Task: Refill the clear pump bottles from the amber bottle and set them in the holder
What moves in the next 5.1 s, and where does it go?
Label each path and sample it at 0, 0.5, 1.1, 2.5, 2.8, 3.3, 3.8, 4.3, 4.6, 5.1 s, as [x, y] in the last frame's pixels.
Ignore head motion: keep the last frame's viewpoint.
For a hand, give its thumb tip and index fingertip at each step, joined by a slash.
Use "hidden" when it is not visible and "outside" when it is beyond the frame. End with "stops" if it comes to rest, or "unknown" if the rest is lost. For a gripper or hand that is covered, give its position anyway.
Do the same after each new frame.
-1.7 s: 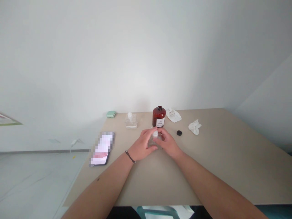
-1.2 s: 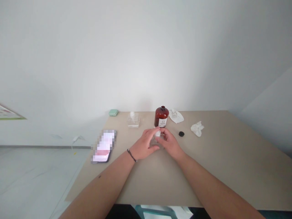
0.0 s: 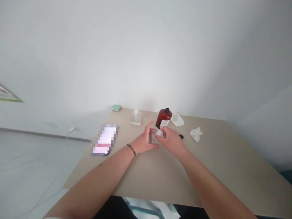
clear square bottle: [154, 137] [155, 137] [155, 138] [156, 141] [157, 141] [159, 141] stops
white pump head with tube: [160, 133] [160, 132] [160, 134] [167, 130] [169, 131] [177, 131] [183, 135] [183, 135] [190, 125] [185, 117]
left hand: [159, 148]/[152, 121] [159, 149]/[154, 121] [159, 151]/[155, 122] [159, 149]/[157, 122] [159, 150]/[158, 123] stops
right hand: [157, 135]/[160, 136] [159, 136]/[157, 134] [156, 136]/[157, 135] [163, 131]/[164, 129] [165, 133]/[166, 130] [173, 130]/[175, 129] [181, 132]/[184, 132] [180, 132]/[183, 132] [192, 122]/[193, 123] [184, 118]/[187, 116]

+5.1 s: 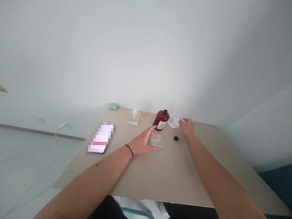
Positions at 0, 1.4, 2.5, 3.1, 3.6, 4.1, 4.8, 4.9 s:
amber bottle with white label: [161, 120] [161, 120] [177, 143] [171, 144] [171, 142] [172, 140] stops
left hand: [158, 151]/[156, 126] [156, 150]/[154, 127] [153, 147]/[152, 132] [153, 151]/[153, 135] stops
right hand: [180, 121]/[182, 119] [170, 124]/[172, 118] [175, 151]/[177, 133] [175, 152]/[168, 135] [176, 149]/[167, 134] [178, 145]/[167, 133] stops

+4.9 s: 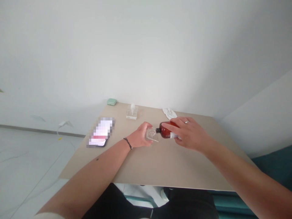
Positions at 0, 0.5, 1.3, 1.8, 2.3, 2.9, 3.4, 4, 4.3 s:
right hand: [176, 134]/[164, 126] [175, 134]/[163, 125] [176, 133]/[163, 125] [175, 132]/[161, 125] [174, 131]/[161, 125] [174, 130]/[161, 125] [174, 128]/[161, 125] stops

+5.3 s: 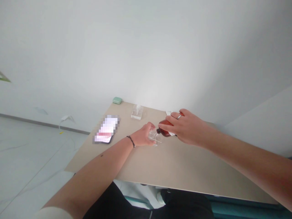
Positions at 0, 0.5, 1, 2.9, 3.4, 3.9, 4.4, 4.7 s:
amber bottle with white label: [168, 127] [166, 126] [163, 126] [165, 127] [175, 127] [167, 114] stops
left hand: [155, 144]/[154, 129] [155, 144]/[156, 124] [154, 144]/[156, 123] [153, 144]/[155, 123] [153, 145]/[154, 124] [154, 145]/[153, 130] stops
right hand: [175, 129]/[162, 127] [172, 128]/[160, 126] [168, 128]/[156, 125] [172, 129]/[156, 125] [174, 129]/[179, 115] [164, 116]/[175, 109] [170, 115]/[179, 109] [192, 128]/[192, 126]

